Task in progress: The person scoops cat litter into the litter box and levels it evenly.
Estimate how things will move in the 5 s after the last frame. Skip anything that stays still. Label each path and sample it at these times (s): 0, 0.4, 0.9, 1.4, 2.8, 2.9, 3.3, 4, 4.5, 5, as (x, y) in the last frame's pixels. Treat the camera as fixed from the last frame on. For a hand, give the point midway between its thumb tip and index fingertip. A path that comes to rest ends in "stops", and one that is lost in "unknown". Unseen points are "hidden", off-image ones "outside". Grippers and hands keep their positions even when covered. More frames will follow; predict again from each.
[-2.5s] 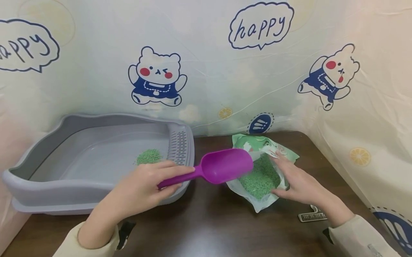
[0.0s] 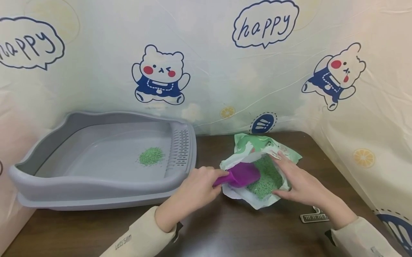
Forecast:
purple plastic litter scoop: (239, 176) (240, 174) (244, 172) (247, 171) (241, 174) (241, 174) (243, 177) (239, 174) (236, 174) (231, 174)
left hand: (218, 180) (221, 178) (226, 176) (232, 173) (225, 180) (224, 181) (223, 184) (217, 183) (211, 185) (204, 184)

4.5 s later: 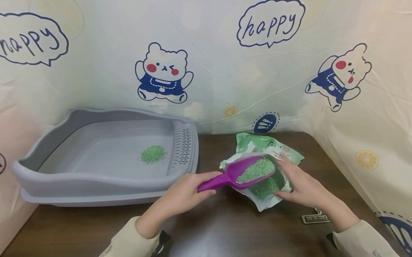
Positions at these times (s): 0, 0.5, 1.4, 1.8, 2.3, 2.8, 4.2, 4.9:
purple plastic litter scoop: (239, 174) (234, 174) (212, 172) (201, 170) (184, 165) (166, 159) (128, 143) (117, 140)
left hand: (214, 185) (206, 184) (184, 183) (173, 181) (156, 176) (136, 171) (98, 156) (89, 152)

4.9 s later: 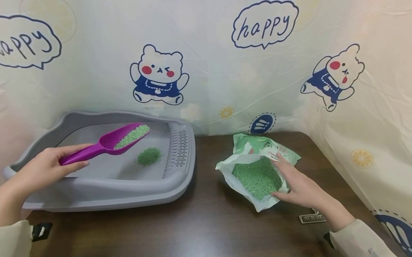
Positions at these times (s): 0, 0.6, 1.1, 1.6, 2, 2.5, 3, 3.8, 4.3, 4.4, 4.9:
purple plastic litter scoop: (112, 143) (114, 144) (113, 144) (115, 143) (112, 145) (113, 145) (109, 145) (106, 145) (107, 138) (110, 138) (128, 136)
left hand: (84, 156) (89, 155) (87, 153) (88, 151) (85, 153) (85, 149) (82, 147) (75, 149) (73, 146) (76, 147) (92, 146)

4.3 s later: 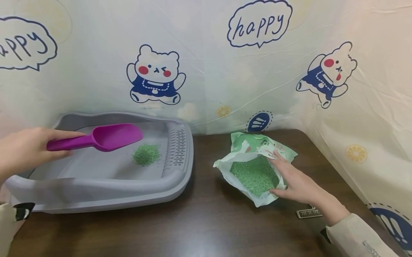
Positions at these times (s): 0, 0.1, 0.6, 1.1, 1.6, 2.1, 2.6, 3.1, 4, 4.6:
purple plastic litter scoop: (104, 138) (108, 138) (126, 136) (144, 137) (164, 143) (187, 152) (212, 163) (225, 173) (235, 176) (234, 177)
left hand: (71, 147) (74, 147) (90, 146) (109, 150) (129, 155) (153, 162) (180, 170) (195, 178) (208, 180) (210, 181)

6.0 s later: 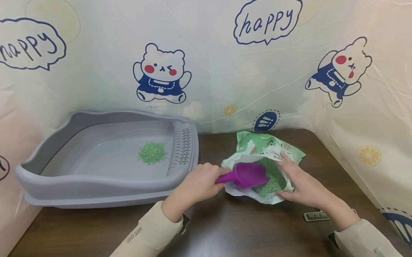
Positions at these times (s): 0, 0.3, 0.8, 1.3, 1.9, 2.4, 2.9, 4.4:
purple plastic litter scoop: (245, 176) (247, 174) (250, 174) (253, 173) (253, 173) (247, 175) (244, 174) (222, 172)
left hand: (221, 181) (223, 182) (230, 180) (236, 180) (237, 180) (229, 181) (220, 183) (192, 181)

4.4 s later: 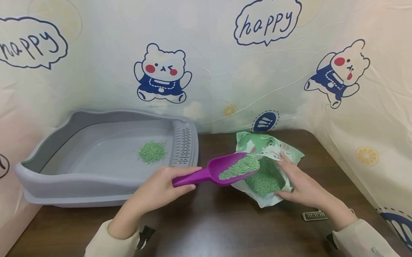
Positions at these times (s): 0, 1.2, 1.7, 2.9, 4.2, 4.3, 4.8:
purple plastic litter scoop: (221, 171) (180, 165) (161, 164) (131, 156) (110, 145) stops
left hand: (192, 180) (152, 177) (132, 178) (98, 170) (80, 158) stops

